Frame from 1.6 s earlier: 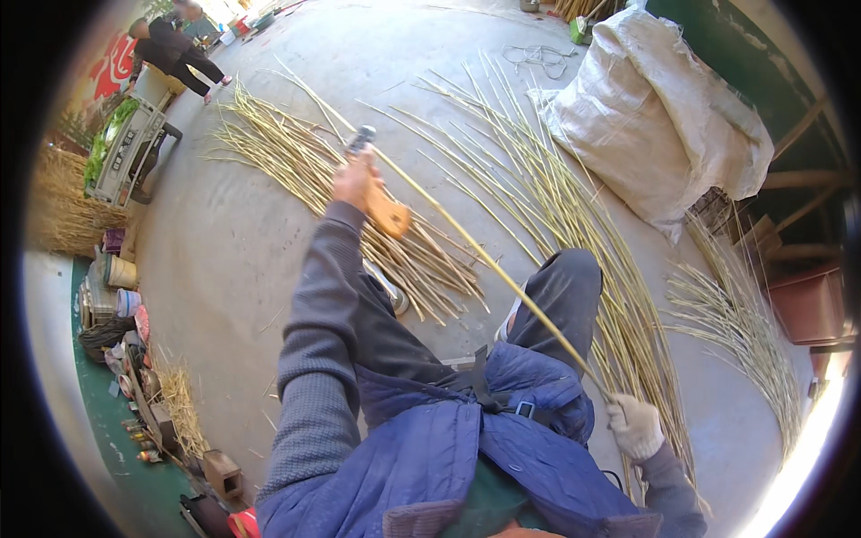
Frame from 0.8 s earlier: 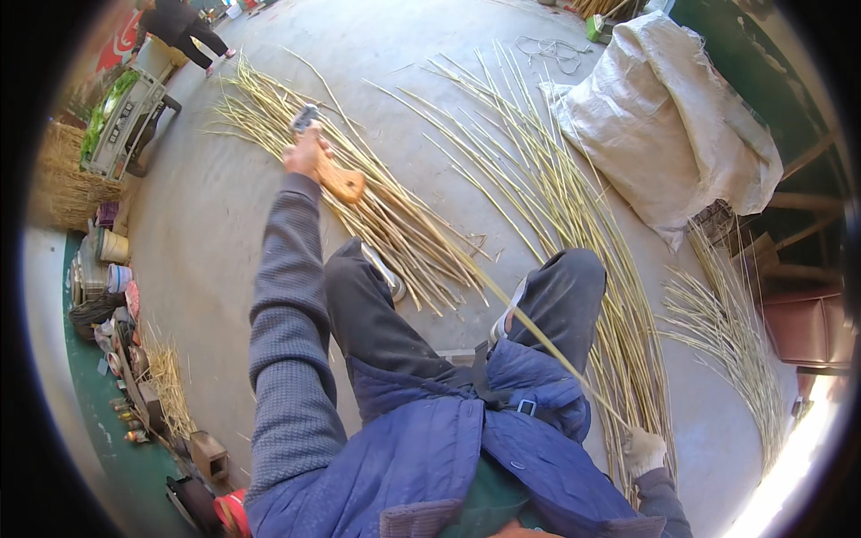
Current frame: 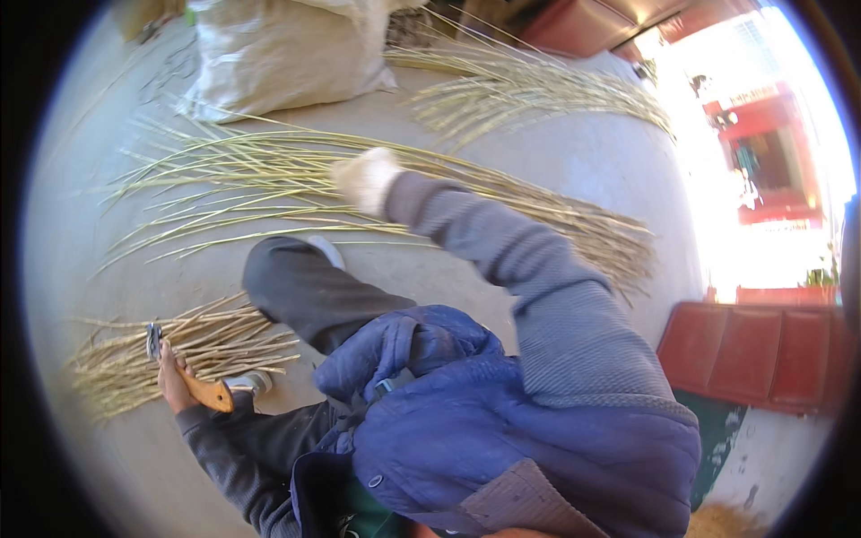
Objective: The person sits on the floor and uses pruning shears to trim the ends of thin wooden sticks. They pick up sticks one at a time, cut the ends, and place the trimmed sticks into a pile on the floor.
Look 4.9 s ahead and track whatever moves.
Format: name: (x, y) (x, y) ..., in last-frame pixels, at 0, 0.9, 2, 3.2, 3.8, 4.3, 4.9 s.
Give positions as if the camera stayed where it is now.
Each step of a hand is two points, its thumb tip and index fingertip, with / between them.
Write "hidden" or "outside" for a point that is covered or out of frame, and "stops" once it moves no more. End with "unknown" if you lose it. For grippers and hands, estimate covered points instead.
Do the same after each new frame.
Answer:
pruning shears with orange wooden handle: (187, 378) (185, 393) (181, 441) (191, 413) (240, 446) (301, 467) (304, 471)
long thin wooden stick: hidden hidden (161, 319) (123, 345) (89, 341) (123, 340) (139, 343)
left hand: (163, 342)/(169, 346) (150, 368)/(158, 370) (167, 429)/(179, 427) (160, 399)/(167, 398) (214, 421)/(221, 416) (307, 453)/(295, 440) (313, 459)/(299, 456)
right hand: (348, 182)/(344, 175) (212, 130)/(225, 103) (243, 315)/(249, 303) (211, 335)/(217, 324) (103, 336)/(122, 355) (56, 318)/(69, 345) (69, 322)/(80, 331)

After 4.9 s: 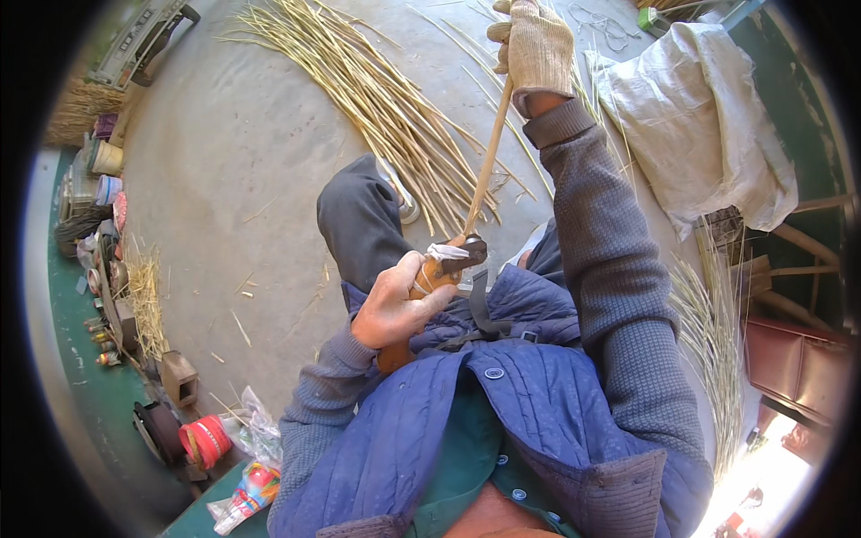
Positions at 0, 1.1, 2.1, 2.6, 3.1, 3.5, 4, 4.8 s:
pruning shears with orange wooden handle: (424, 285) (437, 263) (438, 123) (480, 64) (398, 68) (458, 120) (410, 105) (413, 128)
long thin wooden stick: (510, 83) (556, 36) (548, 33) outside (471, 80) (455, 26) (470, 97) (472, 130)
left hand: (453, 293)/(438, 276) (471, 275)/(459, 260) (482, 135)/(468, 117) (516, 18)/(500, 30) (406, 22)/(407, 31) (476, 67)/(470, 84) (414, 57)/(417, 68) (410, 83)/(413, 98)
right hand: (523, 0)/(497, 10) (546, 58)/(512, 59) outside (518, 73)/(517, 73) (635, 306)/(633, 298) (545, 187)/(544, 176) (608, 273)/(605, 269) (620, 304)/(616, 304)

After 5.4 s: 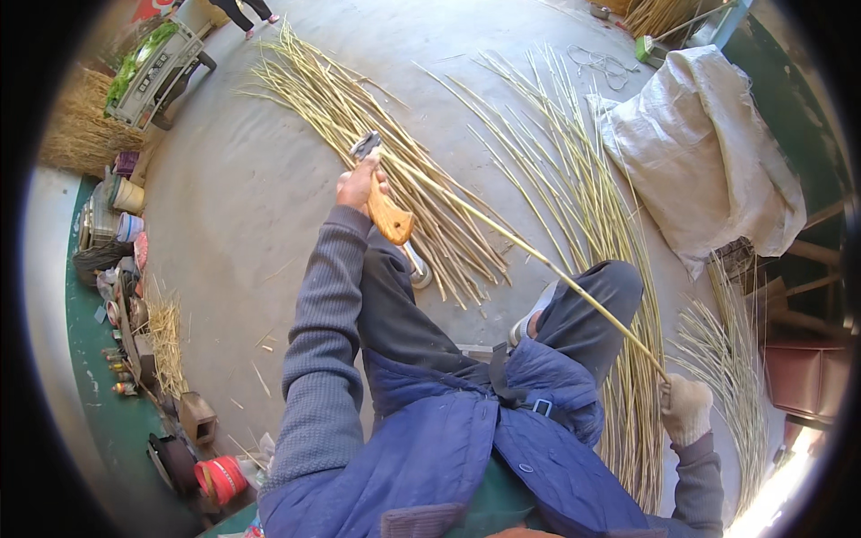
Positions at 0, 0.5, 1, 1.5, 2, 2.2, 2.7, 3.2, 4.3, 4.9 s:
pruning shears with orange wooden handle: (377, 194) (453, 227) (265, 193) (227, 208) (284, 195) (280, 191) (268, 194) (289, 181) (412, 208) (446, 236)
long thin wooden stick: (484, 219) (492, 208) (439, 266) (432, 298) (456, 270) (455, 262) (451, 284) (526, 238) hidden hidden
left hand: (375, 154)/(378, 163) (454, 179)/(457, 190) (259, 163)/(259, 169) (228, 178)/(229, 183) (286, 157)/(288, 164) (281, 153)/(282, 160) (271, 159)/(275, 166) (284, 155)/(284, 163) (433, 182)/(427, 192) (476, 211)/(467, 219)
right hand: (668, 389)/(666, 387) (635, 357)/(636, 357) (675, 422)/(678, 434) (672, 418)/(679, 429) (691, 422)/(698, 437) (686, 419)/(692, 431) (686, 428)/(691, 442) (708, 448)/(705, 444) (589, 238)/(586, 237) (661, 253)/(660, 257)

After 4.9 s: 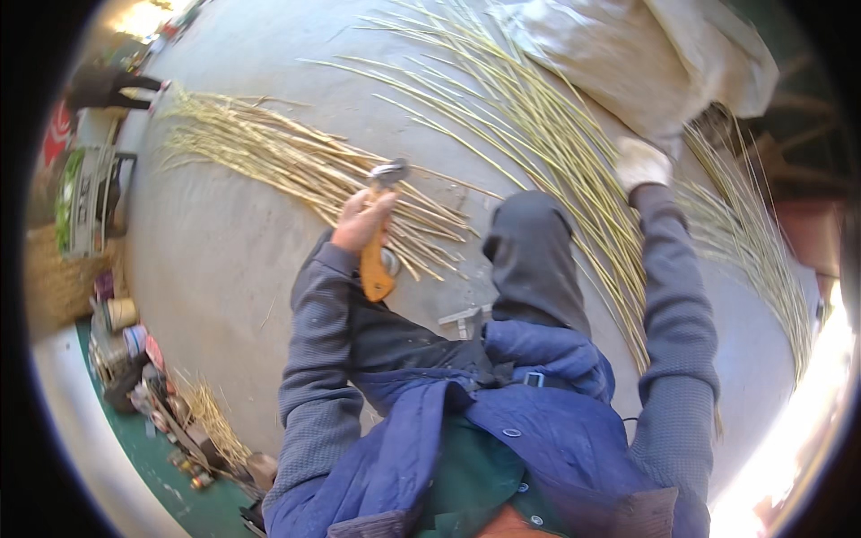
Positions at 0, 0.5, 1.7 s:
pruning shears with orange wooden handle: (374, 233) (371, 251) (366, 258)
left hand: (392, 194)/(388, 205) (396, 228)/(393, 221) (381, 250)/(364, 252)
right hand: (623, 153)/(624, 156) (393, 193)/(401, 193) (416, 188)/(419, 192)

